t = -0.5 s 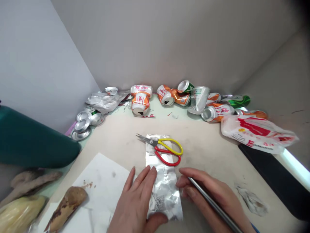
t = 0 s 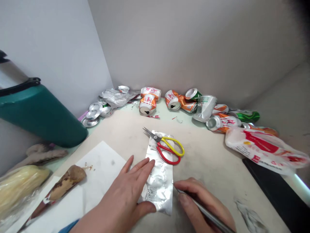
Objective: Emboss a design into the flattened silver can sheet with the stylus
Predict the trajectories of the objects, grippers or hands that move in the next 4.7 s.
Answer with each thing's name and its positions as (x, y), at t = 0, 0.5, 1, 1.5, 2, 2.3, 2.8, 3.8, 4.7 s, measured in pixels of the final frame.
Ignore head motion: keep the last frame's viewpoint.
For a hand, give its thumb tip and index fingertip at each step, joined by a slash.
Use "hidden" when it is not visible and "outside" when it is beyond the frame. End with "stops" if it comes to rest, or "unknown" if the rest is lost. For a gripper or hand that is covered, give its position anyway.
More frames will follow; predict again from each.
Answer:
grey metal stylus pen: (206, 212) (233, 217) (193, 194) (197, 196) (195, 196) (194, 194) (195, 195) (199, 196) (195, 198)
flattened silver can sheet: (160, 175) (161, 170) (161, 167) stops
left hand: (151, 203)/(158, 164) (153, 203)/(158, 168) (155, 206)/(159, 173) (156, 206)/(158, 171) unknown
right hand: (180, 192)/(173, 190) (182, 184)/(183, 186) (159, 180)/(164, 192) (163, 182)/(169, 195) (160, 182)/(166, 194) (160, 183)/(166, 194) (160, 183)/(167, 196) (164, 184)/(169, 197) (160, 185)/(166, 198)

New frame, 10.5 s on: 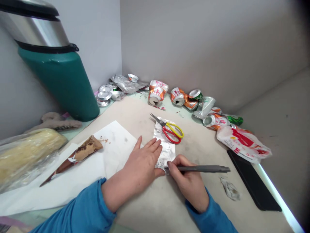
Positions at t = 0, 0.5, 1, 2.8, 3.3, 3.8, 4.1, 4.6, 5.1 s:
grey metal stylus pen: (199, 169) (210, 171) (213, 171) (208, 168) (205, 166) (201, 164) (201, 164) (205, 166) (208, 173)
chocolate ice cream cone: (77, 157) (77, 157) (81, 152) hidden hidden hidden (82, 162) (78, 156) (80, 145)
left hand: (164, 171)/(164, 148) (166, 170)/(164, 145) (71, 160)/(71, 151) unknown
right hand: (170, 161)/(174, 172) (181, 154)/(179, 157) stops

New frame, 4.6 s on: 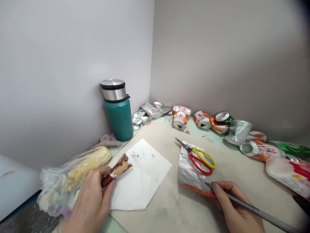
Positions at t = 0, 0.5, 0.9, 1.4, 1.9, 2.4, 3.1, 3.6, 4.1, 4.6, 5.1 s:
grey metal stylus pen: (252, 209) (258, 220) outside (249, 215) (240, 215) (244, 215) (240, 216) (238, 213) (240, 213) (240, 214) (245, 215)
chocolate ice cream cone: (117, 171) (122, 161) (114, 174) stops
flattened silver can sheet: (194, 170) (194, 170) (191, 173) (193, 178) (192, 176) stops
left hand: (114, 179)/(111, 172) (134, 185)/(132, 169) (186, 192)/(190, 193) (194, 207)/(194, 196) (191, 202)/(193, 185) (191, 205)/(194, 181) (192, 205)/(193, 181) (194, 205)/(193, 183) (194, 206)/(192, 181) stops
right hand: (213, 185)/(214, 190) (210, 188)/(209, 193) (202, 202)/(201, 204) (204, 189)/(203, 190) (200, 189)/(201, 195) (201, 191)/(204, 200) (198, 191)/(201, 200) (197, 190)/(201, 200) (198, 189)/(202, 200) (198, 191)/(202, 202) (200, 191)/(203, 201)

